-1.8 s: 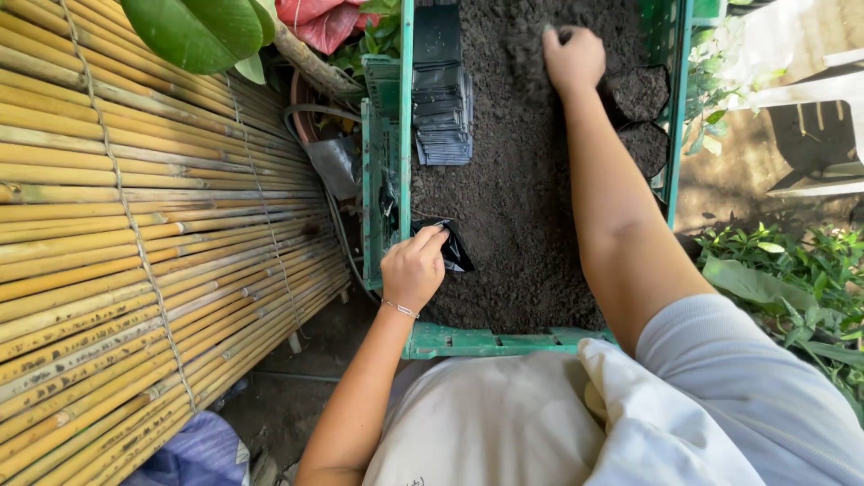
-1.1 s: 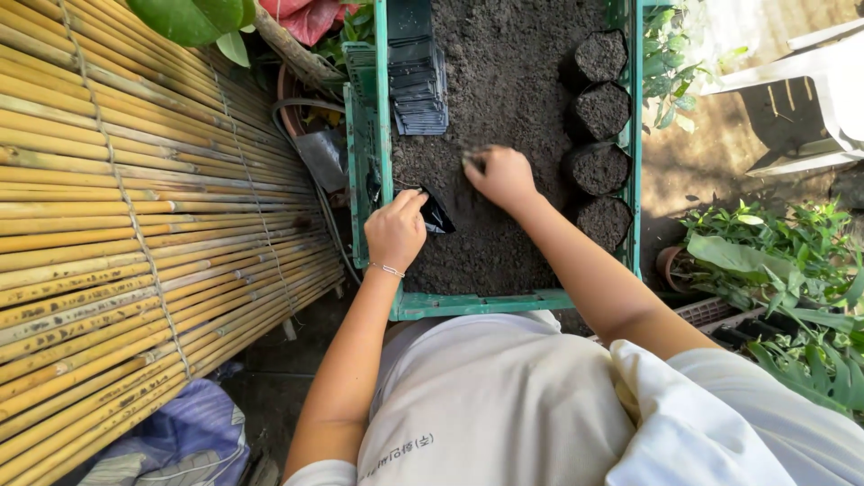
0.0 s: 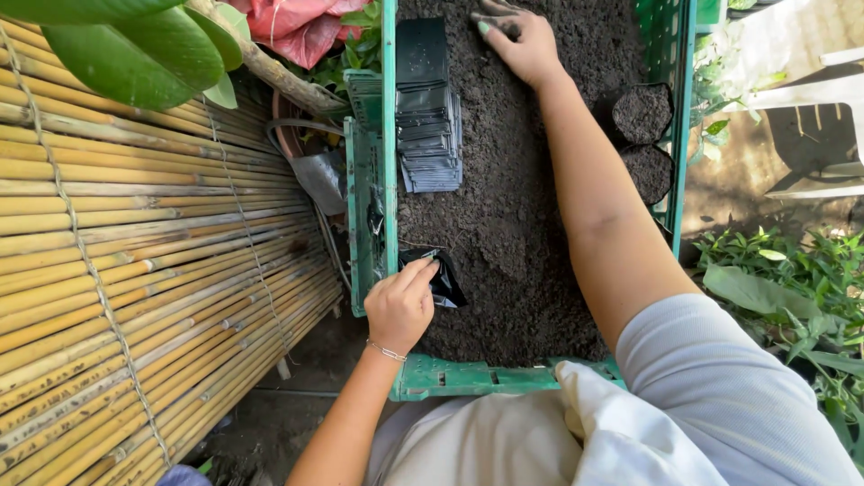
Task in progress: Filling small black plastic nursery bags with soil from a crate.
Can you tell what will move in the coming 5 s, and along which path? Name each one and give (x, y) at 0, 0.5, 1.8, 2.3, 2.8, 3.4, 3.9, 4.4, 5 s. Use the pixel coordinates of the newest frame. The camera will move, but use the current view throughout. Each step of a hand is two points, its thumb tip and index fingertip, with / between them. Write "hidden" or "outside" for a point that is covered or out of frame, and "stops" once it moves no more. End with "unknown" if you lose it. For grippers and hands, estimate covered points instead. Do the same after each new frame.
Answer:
black plastic nursery bag: (440, 277) (438, 283) (443, 309) (462, 318) (473, 308) (481, 311) (479, 301) (453, 307) (488, 321)
left hand: (424, 282)/(435, 264) (423, 286)/(432, 269) (413, 310)/(430, 298) (436, 317)/(451, 310) (465, 324)/(481, 298) (468, 337)/(497, 296) (456, 311)/(473, 272) (436, 318)/(445, 284) (457, 331)/(478, 300)
right hand: (484, 31)/(482, 15) (469, 70)/(485, 65) (500, 370)/(492, 315) (506, 335)/(486, 310) (533, 318)/(505, 317) (534, 309)/(510, 318) (522, 304)/(508, 291) (472, 283)/(452, 253) (508, 352)/(498, 327)

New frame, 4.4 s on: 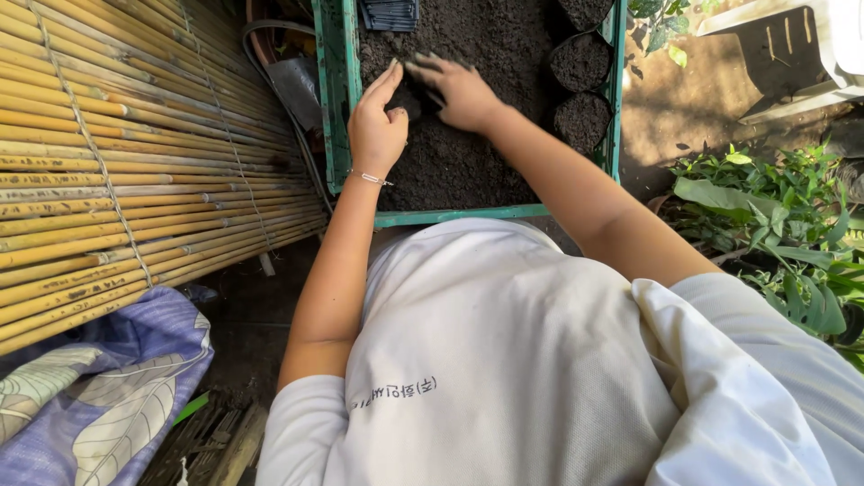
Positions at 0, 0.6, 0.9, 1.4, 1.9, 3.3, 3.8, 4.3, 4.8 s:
black plastic nursery bag: (410, 97) (444, 104) (438, 100) (436, 92) stops
left hand: (395, 111)/(400, 63) (416, 121)/(431, 72) (409, 121)/(423, 77) (431, 113)/(425, 87) (383, 102)/(350, 80) (390, 99)/(361, 76) (390, 99)/(368, 81) stops
right hand: (432, 100)/(411, 66) (472, 176)/(459, 146) (495, 133)/(504, 108) (514, 90)/(495, 80) (484, 127)/(470, 104) (497, 97)/(489, 102) (497, 116)/(484, 109) (511, 84)/(479, 99) (493, 106)/(487, 93)

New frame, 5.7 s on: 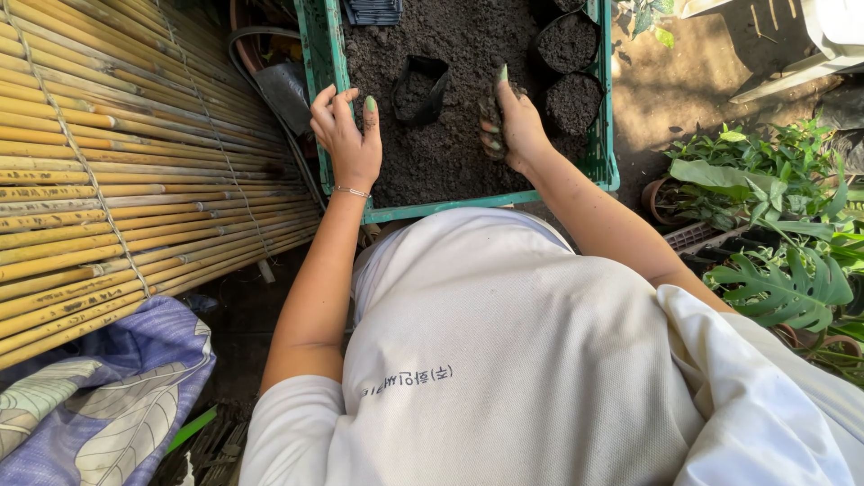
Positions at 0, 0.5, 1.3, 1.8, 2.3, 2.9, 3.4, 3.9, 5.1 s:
left hand: (373, 103)/(358, 93) (373, 102)/(361, 96) (370, 102)/(359, 96) (367, 103)/(359, 97) (366, 102)/(359, 98) (372, 102)/(361, 98) (372, 103)/(363, 98) (378, 103)/(362, 91) (399, 95)/(405, 78)
right hand: (502, 76)/(492, 105) (483, 90)/(474, 105) (479, 91)/(465, 90) (483, 87)/(474, 82) (482, 61)/(496, 104) (474, 146)/(442, 110) (459, 107)/(470, 98) (456, 164)/(439, 156) (485, 164)/(470, 137)

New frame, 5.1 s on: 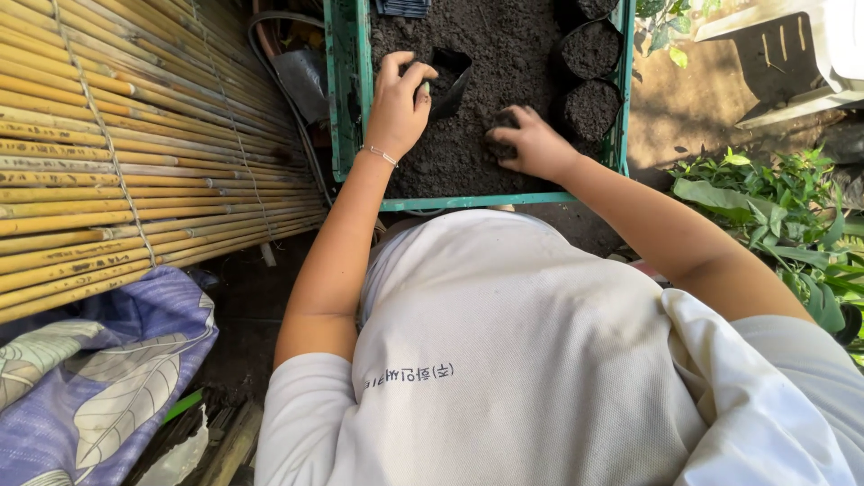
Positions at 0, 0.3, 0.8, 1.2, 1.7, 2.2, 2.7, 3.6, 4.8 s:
black plastic nursery bag: (447, 81) (446, 80) (443, 76) (451, 76) (440, 75) (445, 75) (448, 78) (429, 73) (437, 81)
left hand: (422, 87)/(430, 71) (424, 76)/(433, 53) (429, 93)/(439, 48) (437, 89)/(436, 60) (428, 105)/(426, 94) (419, 79)/(427, 52) (422, 86)/(437, 52) (417, 93)/(423, 52) (424, 59)/(418, 64)
right hand: (501, 164)/(488, 136) (497, 80)/(485, 74) (477, 42)/(449, 54) (490, 40)/(482, 26) (467, 162)/(462, 128) (488, 170)/(472, 146) (485, 75)/(477, 78) (438, 82)/(431, 69) (454, 95)/(458, 73)

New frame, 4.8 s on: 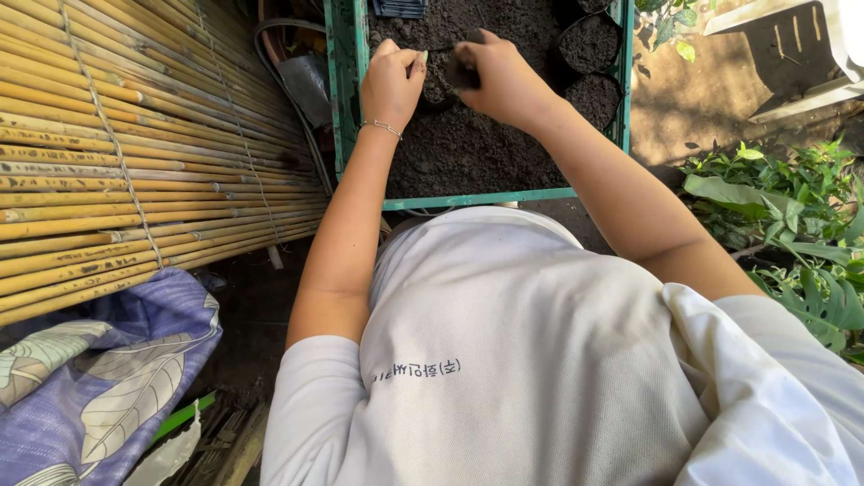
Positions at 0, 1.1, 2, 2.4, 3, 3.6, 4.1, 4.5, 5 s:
black plastic nursery bag: (439, 78) (441, 72) (437, 66) (429, 82) outside outside outside stops
left hand: (425, 57)/(420, 62) (412, 69)/(404, 85) (402, 68)/(392, 64) (386, 82)/(378, 43) (396, 63)/(379, 34) (393, 58)/(374, 27) (392, 67)/(378, 37) (394, 72)/(377, 41) (396, 76)/(378, 47)
right hand: (456, 92)/(459, 70) (464, 65)/(469, 62) (448, 77)/(442, 27) (428, 120)/(403, 63) outside outside outside outside outside

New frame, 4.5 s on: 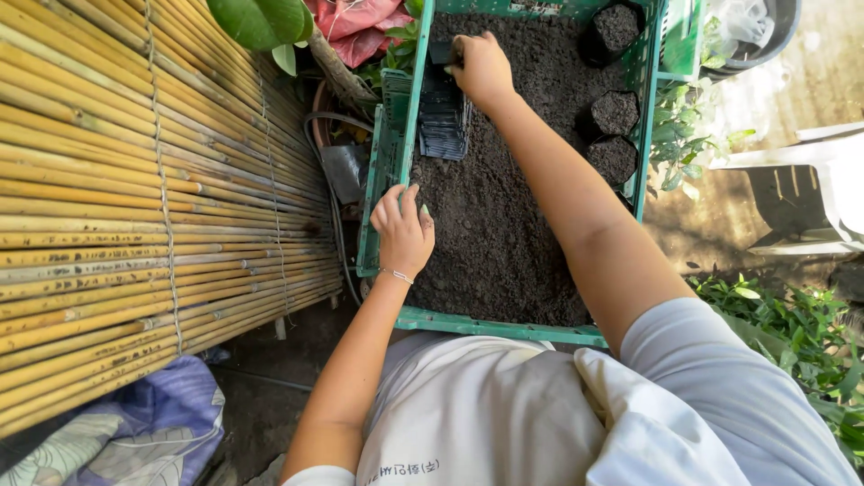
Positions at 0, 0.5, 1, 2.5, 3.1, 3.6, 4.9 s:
black plastic nursery bag: (444, 55) (449, 121) (505, 199) (514, 235) (482, 231) (483, 236) (498, 237)
left hand: (425, 211)/(414, 186) (427, 214)/(414, 191) (503, 222)/(495, 191) (506, 226)/(499, 217) (460, 214)/(461, 197) (465, 236)/(470, 219) (481, 265)/(495, 250)
right hand: (449, 67)/(457, 54) (476, 114)/(480, 117) (506, 199)/(512, 205) (525, 225)/(538, 234) (508, 249)/(497, 236) (495, 265)/(476, 257) (496, 267)/(495, 268)

